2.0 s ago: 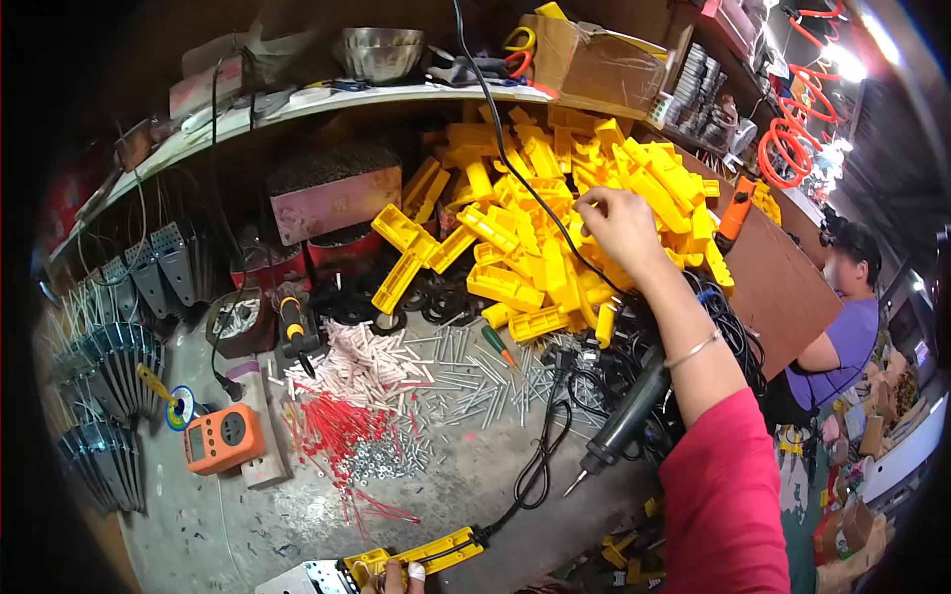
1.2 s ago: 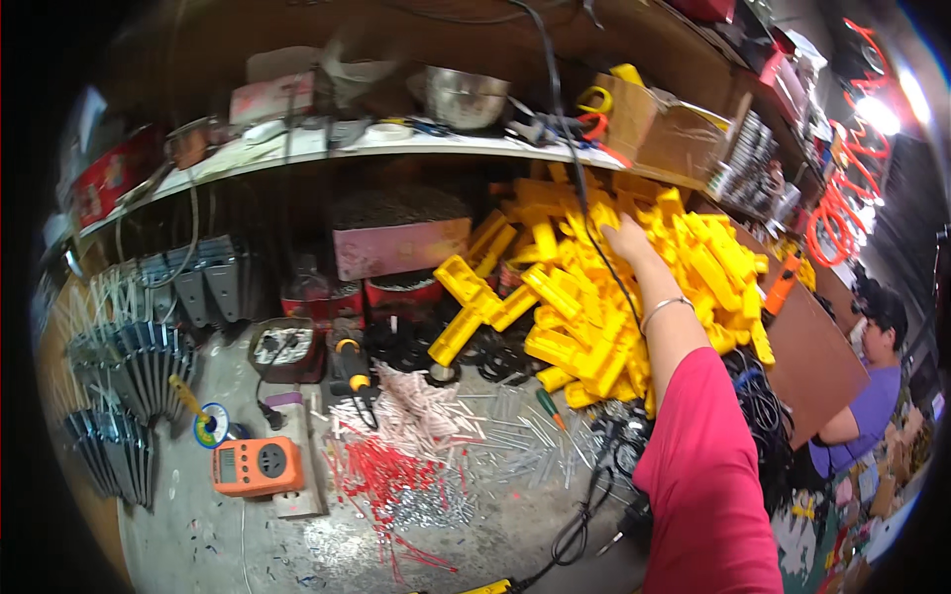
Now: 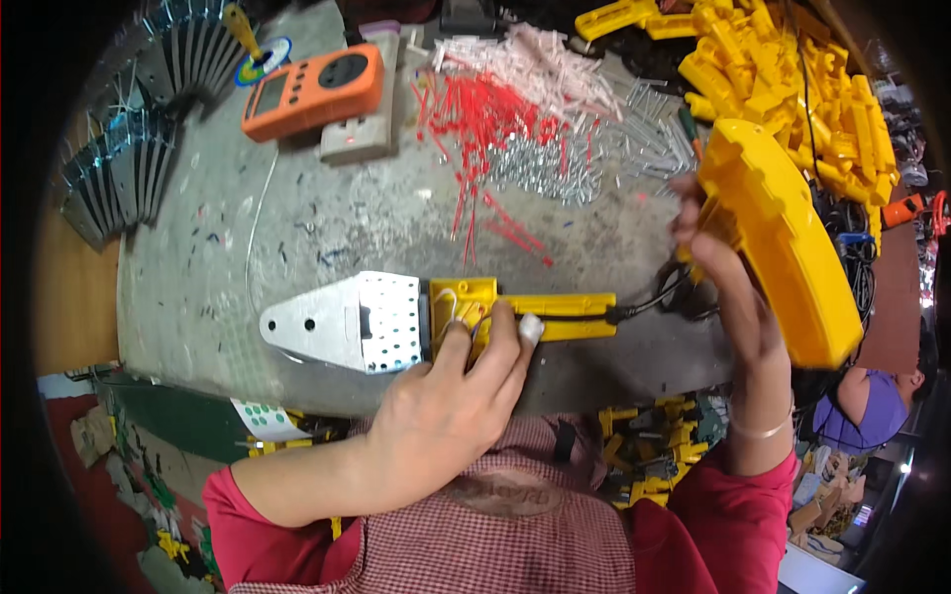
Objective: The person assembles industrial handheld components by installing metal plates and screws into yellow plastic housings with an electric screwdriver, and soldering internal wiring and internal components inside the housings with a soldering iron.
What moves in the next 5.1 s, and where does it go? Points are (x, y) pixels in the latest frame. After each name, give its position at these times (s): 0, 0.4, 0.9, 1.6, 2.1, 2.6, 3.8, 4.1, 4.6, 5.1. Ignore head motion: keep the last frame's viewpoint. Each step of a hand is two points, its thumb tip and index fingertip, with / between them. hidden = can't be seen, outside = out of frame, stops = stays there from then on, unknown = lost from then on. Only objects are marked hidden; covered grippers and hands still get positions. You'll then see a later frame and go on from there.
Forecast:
heating tool body with metal plate and yellow lower housing: (419, 321) (426, 327) (428, 317) (406, 295) (406, 310) (439, 344) (447, 346) (444, 345) (432, 341) (428, 342)
yellow plastic housing cover: (773, 245) (728, 334) (492, 347) (477, 322) (476, 332) (508, 354) (509, 356) (505, 357) (499, 352) (493, 351)
small silver screw: hidden hidden hidden hidden hidden (599, 180) (516, 310) (512, 318) (500, 317) (500, 317)
left hand: (488, 378)/(522, 325) (489, 386)/(524, 332) (397, 444)/(398, 419) (486, 430)/(509, 383) (462, 437)/(500, 381) (506, 437)/(529, 416) (518, 450)/(544, 427) (516, 450)/(539, 429) (513, 447)/(525, 426) (510, 442)/(520, 425)
right hand: (676, 241)/(678, 190) (653, 318)/(661, 280) (535, 359)/(529, 297) (535, 285)/(542, 288) (620, 229)/(619, 184) (614, 188)/(605, 177) (534, 321)/(519, 305) (535, 323)/(511, 309) (641, 344)/(634, 328) (627, 381)/(617, 357)

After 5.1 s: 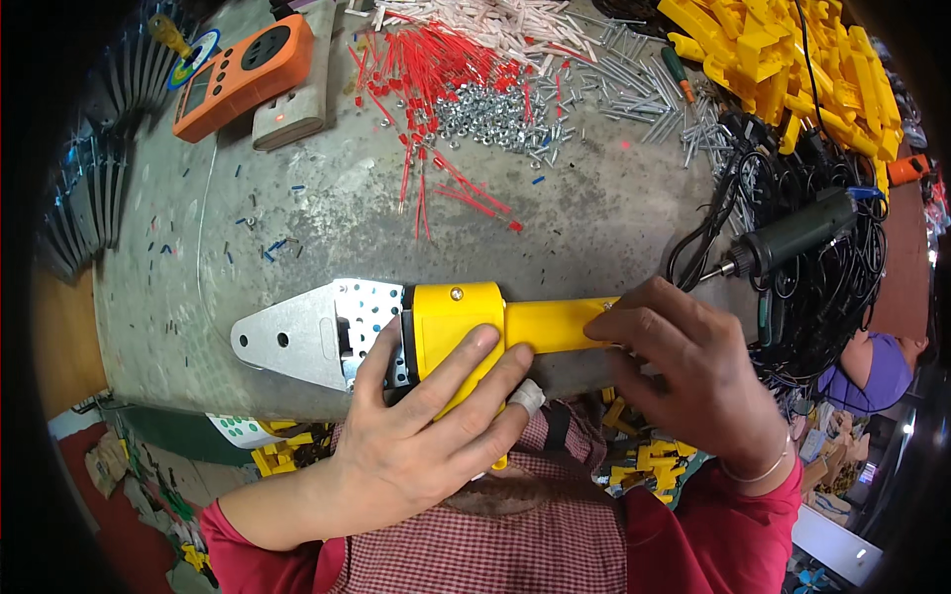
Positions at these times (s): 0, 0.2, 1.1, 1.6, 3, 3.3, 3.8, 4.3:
heating tool body with metal plate and yellow lower housing: (386, 327) (381, 322) (407, 303) (398, 284) (384, 295) (382, 293) (358, 309) (358, 321)
yellow plastic housing cover: (461, 330) (457, 326) (485, 312) (479, 295) (482, 291) (477, 294) (504, 357) (518, 370)
long silver bolt: hidden hidden hidden hidden hidden (697, 104) (592, 320) hidden
left hand: (490, 433)/(499, 413) (490, 431)/(499, 413) (492, 418)/(530, 393) (475, 425)/(536, 355) (522, 366)/(550, 306) (492, 346)/(544, 287) (502, 304)/(546, 259) (513, 317)/(600, 255)
right hand: (621, 355)/(605, 329) (619, 348)/(604, 328) (582, 166)/(576, 139) (537, 441)/(537, 441) (635, 112)/(633, 103) (647, 129)/(646, 111) (597, 324)/(604, 300) (539, 335)/(554, 329)

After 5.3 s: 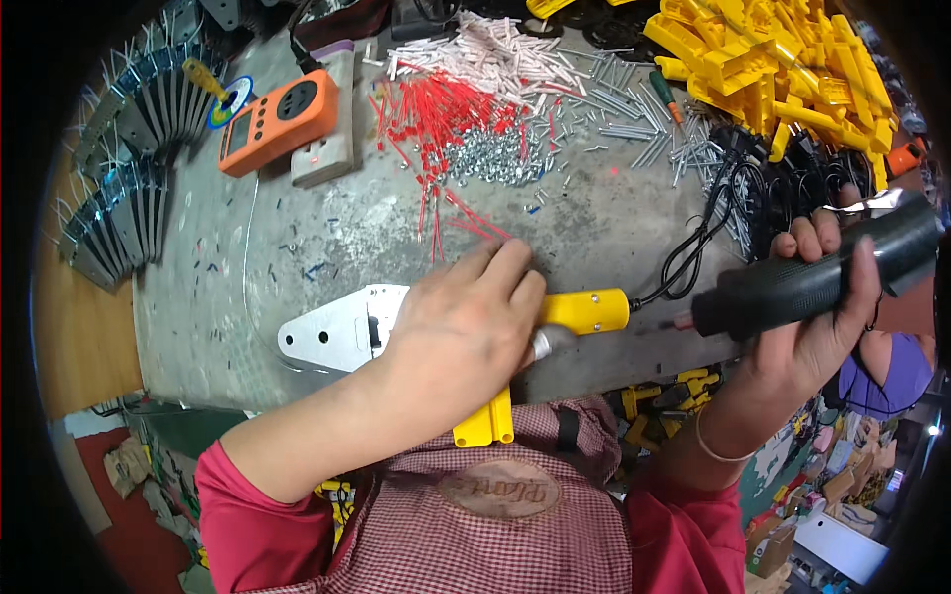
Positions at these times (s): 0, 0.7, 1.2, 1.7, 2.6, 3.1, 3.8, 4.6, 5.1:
heating tool body with metal plate and yellow lower housing: (386, 319) (419, 326) (419, 329) (417, 321) (401, 300) (412, 293) (420, 304) (402, 351) (404, 353)
yellow plastic housing cover: (513, 349) (469, 309) (469, 305) (497, 309) (497, 287) (509, 279) (504, 282) (466, 343) (467, 344)
dark electric screwdriver: (810, 282) (736, 314) (707, 363) (447, 292) (459, 561) (421, 536) (489, 534) (729, 310) (701, 323)
left hand: (526, 325)/(534, 285) (559, 345)/(572, 309) (559, 341)/(572, 296) (499, 420)/(538, 384) (490, 384)/(534, 357) (514, 383)/(529, 359) (523, 385)/(527, 357) (428, 383)/(399, 291) (424, 380)/(404, 300)
right hand: (871, 262)/(841, 188) (844, 405)/(773, 207) (805, 501)/(798, 306) outside/(597, 42) outside outside outside (822, 303)/(795, 245) (786, 315)/(758, 264)

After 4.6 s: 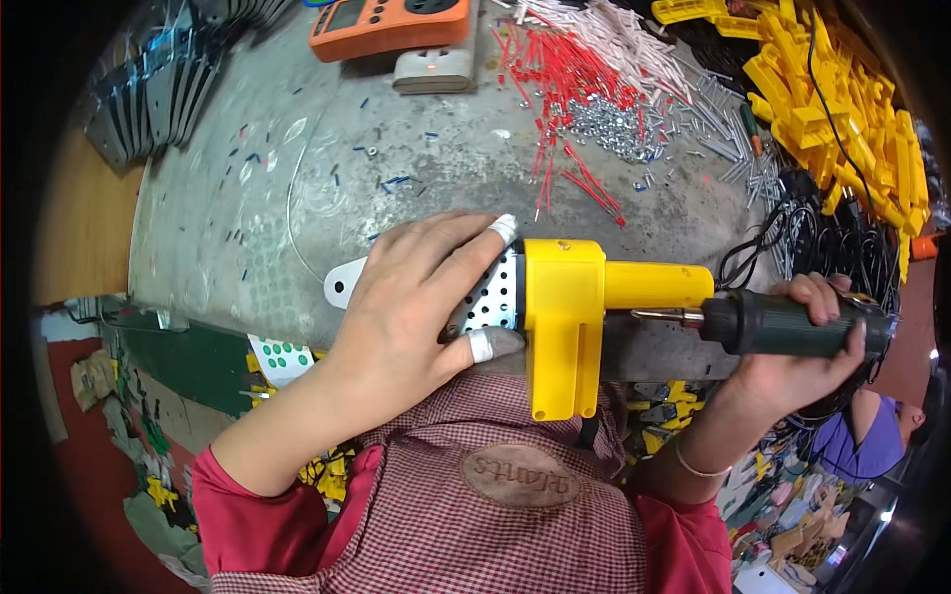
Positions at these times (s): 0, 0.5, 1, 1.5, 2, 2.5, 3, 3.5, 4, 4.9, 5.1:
dark electric screwdriver: (791, 325) (760, 335) (768, 316) (754, 289) (751, 295) (758, 293) (762, 297) (764, 297) (761, 303) (771, 350) (768, 358)
left hand: (497, 339)/(499, 227) (491, 335)/(499, 239) (507, 345)/(501, 241) (505, 341)/(493, 246) (503, 134)/(516, 114) (471, 239)/(468, 212) (488, 297)/(480, 279) (479, 288)/(492, 256) (471, 277)/(482, 246) (489, 199)/(488, 188) (501, 187)/(503, 174)
right hand: (861, 336)/(849, 284) (829, 342)/(814, 293) (845, 318)/(829, 266) (832, 275)/(807, 234) (825, 281)/(800, 235) (825, 280)/(801, 237) (828, 284)/(805, 246) (834, 272)/(806, 238) (843, 285)/(815, 240) (841, 346)/(825, 297) (837, 357)/(822, 305)

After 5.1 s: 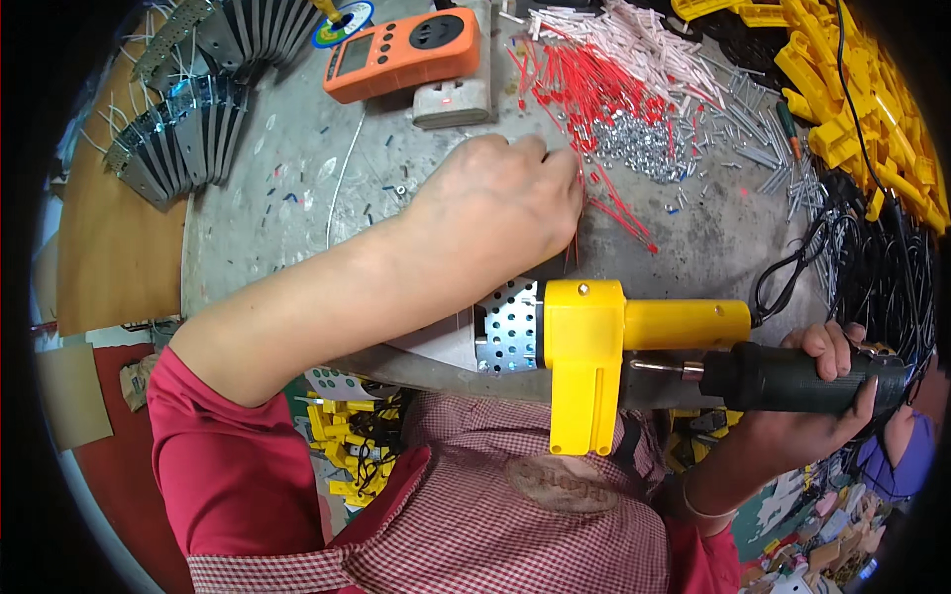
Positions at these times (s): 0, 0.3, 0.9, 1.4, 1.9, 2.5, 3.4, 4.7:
heating tool body with metal plate and yellow lower housing: (517, 324) (517, 324) (522, 316) (526, 314) (499, 318) (486, 355) (270, 252) (270, 252)
yellow plastic housing cover: (585, 339) (585, 339) (590, 338) (592, 337) (573, 341) (565, 367) (309, 202) (309, 202)
dark electric screwdriver: (805, 380) (794, 374) (787, 368) (789, 367) (812, 360) (914, 278) stops
black power cord with plug: (785, 276) (785, 276) (785, 276) (785, 276) (785, 276) (804, 270) (609, 8) outside
metal heating plate with white wires: hidden hidden hidden hidden hidden hidden (177, 138) (508, 337)
left hand: (530, 216)/(531, 203) (537, 208)/(540, 196) (520, 369)/(501, 363) (519, 368)/(520, 350) (497, 383)/(489, 326) (453, 388)/(465, 366) (208, 198)/(181, 180) (572, 398)/(599, 286)
right hand: (870, 387)/(859, 329) (865, 384)/(854, 325) (860, 373)/(845, 332) (867, 372)/(853, 330) (881, 370)/(865, 309) (832, 186)/(851, 193) (447, 12)/(467, 3) (768, 60)/(778, 49)

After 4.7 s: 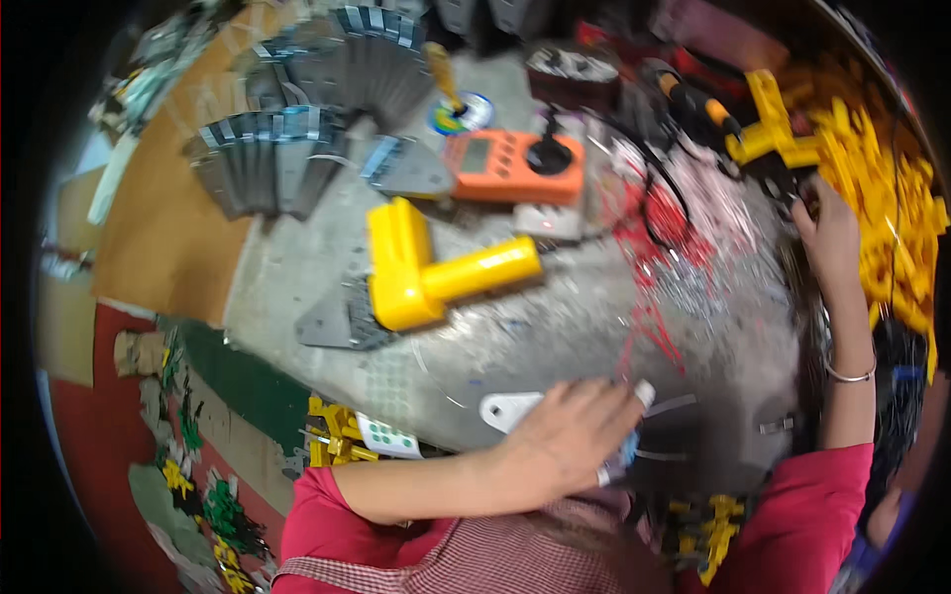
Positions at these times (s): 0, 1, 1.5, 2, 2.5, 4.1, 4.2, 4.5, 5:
metal heating plate with white wires: (557, 423) (530, 423) (533, 415) (535, 407) (535, 407) (535, 407) (535, 407) (545, 411) (561, 417)
yellow plastic housing half: hidden hidden (676, 404) (552, 305) (556, 312) (676, 415) (666, 417) (666, 368) (675, 413)
left hand: (600, 478)/(640, 393) (614, 475)/(639, 411) (653, 443)/(711, 386) (572, 377)/(531, 280) (572, 377)/(540, 293) (664, 433)/(664, 346) (660, 433)/(656, 346) (656, 478)/(684, 374) (615, 468)/(646, 387)
right hand: (798, 202)/(808, 191) (778, 344)/(785, 326) (657, 513)/(668, 468) (768, 240)/(769, 233) (772, 218)/(773, 209) (766, 404)/(799, 376) (756, 406)/(786, 377) (764, 406)/(748, 366) (698, 462)/(705, 419)

